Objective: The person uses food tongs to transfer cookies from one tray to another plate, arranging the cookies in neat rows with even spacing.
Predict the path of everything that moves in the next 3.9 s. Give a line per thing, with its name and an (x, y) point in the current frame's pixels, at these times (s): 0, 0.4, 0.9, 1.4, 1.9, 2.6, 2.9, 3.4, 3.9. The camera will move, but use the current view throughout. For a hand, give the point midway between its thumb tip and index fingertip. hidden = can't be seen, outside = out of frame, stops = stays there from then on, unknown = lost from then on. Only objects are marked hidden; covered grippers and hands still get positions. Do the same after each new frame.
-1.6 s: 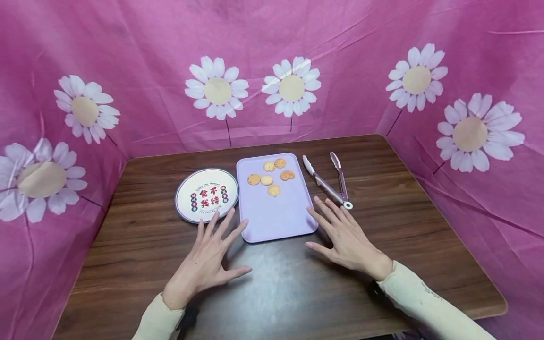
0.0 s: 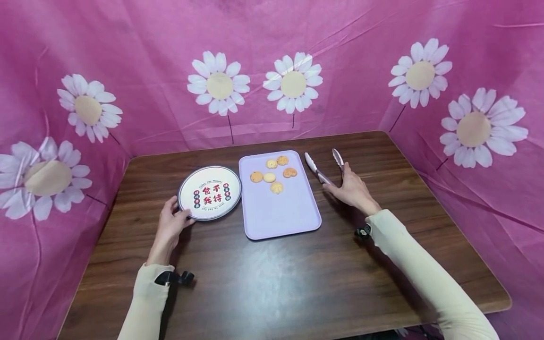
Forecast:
metal food tongs with white tips: (331, 174) (331, 173) (330, 172) (324, 170) (306, 183) (297, 193) (297, 193) (291, 189) (261, 181)
pale yellow scalloped cookie: (276, 188) (276, 188) (276, 188) (276, 188) (276, 188) (276, 188) (276, 186) (270, 183) (240, 176)
right hand: (343, 173) (341, 176) (340, 176) (336, 172) (320, 187) (313, 196) (313, 196) (307, 192) (275, 184)

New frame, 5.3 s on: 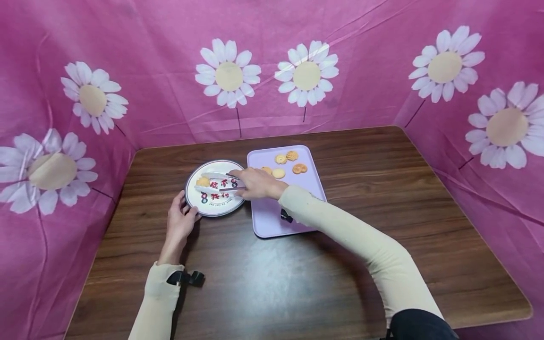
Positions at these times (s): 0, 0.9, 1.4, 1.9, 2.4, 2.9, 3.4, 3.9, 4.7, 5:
metal food tongs with white tips: (223, 184) (232, 176) (262, 167) (290, 175) (299, 179) (299, 179) (299, 179) (286, 172) (245, 175) (239, 178)
pale smooth round cookie: (278, 173) (278, 173) (278, 173) (278, 173) (278, 173) (278, 173) (278, 172) (265, 167) (225, 172) (219, 174)
right hand: (234, 184) (248, 175) (278, 171) (307, 176) (316, 180) (316, 181) (316, 180) (302, 175) (261, 177) (253, 179)

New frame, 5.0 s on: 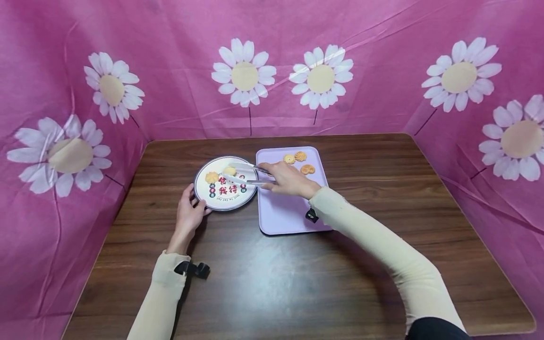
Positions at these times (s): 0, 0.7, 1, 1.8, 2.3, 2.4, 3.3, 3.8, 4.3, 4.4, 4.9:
metal food tongs with white tips: (249, 176) (248, 177) (246, 178) (258, 167) (279, 167) (282, 167) (296, 175) (296, 177) (296, 177) (297, 177) (294, 171)
right hand: (263, 177) (261, 179) (258, 178) (272, 170) (292, 171) (296, 172) (310, 178) (310, 180) (310, 179) (311, 179) (308, 174)

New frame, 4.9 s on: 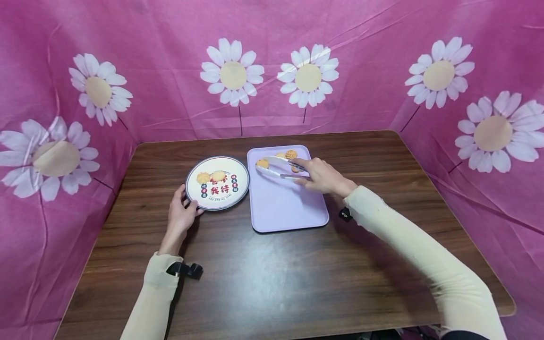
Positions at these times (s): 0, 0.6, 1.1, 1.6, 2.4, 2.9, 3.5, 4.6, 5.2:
metal food tongs with white tips: (284, 169) (267, 167) (257, 172) (256, 173) (255, 174) (261, 172) (283, 164) (292, 164) (291, 165)
golden brown round cookie: (263, 163) (244, 165) (236, 168) stops
right hand: (298, 171) (280, 171) (270, 174) (268, 174) (268, 175) (275, 174) (295, 166) (307, 167) (305, 168)

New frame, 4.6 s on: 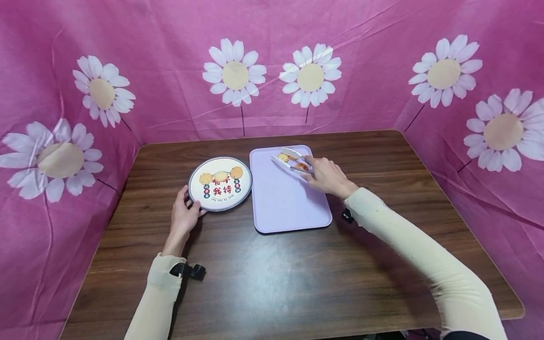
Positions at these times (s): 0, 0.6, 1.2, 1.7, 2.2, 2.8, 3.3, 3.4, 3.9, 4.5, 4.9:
metal food tongs with white tips: (295, 164) (294, 166) (295, 165) (292, 164) (274, 168) (242, 184) (231, 188) (228, 188) (221, 189) stops
yellow cookie with dark dot: (283, 158) (283, 158) (280, 159) (277, 156) (257, 160) (226, 180) (214, 186) (212, 187) (206, 189) stops
right hand: (310, 167) (308, 169) (308, 169) (305, 167) (286, 170) (257, 185) (243, 190) (241, 190) (234, 191) stops

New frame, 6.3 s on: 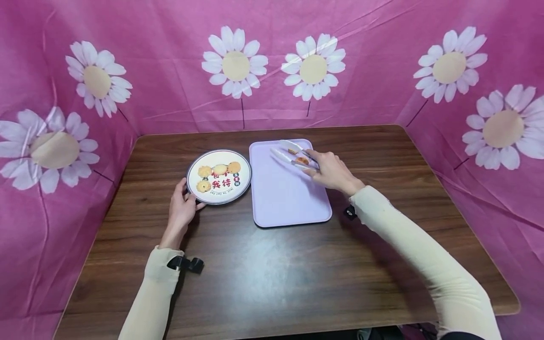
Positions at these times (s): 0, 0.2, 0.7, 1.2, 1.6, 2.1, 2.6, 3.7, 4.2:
metal food tongs with white tips: (296, 159) (303, 156) (311, 156) (309, 158) (308, 157) (292, 162) (268, 173) (237, 187) (236, 187)
orange-brown patterned round cookie: (294, 149) (294, 149) (294, 149) (295, 148) (293, 149) (274, 154) (247, 166) (221, 182) (219, 183)
right hand: (310, 160) (318, 159) (326, 161) (323, 162) (322, 162) (305, 166) (281, 177) (253, 188) (252, 188)

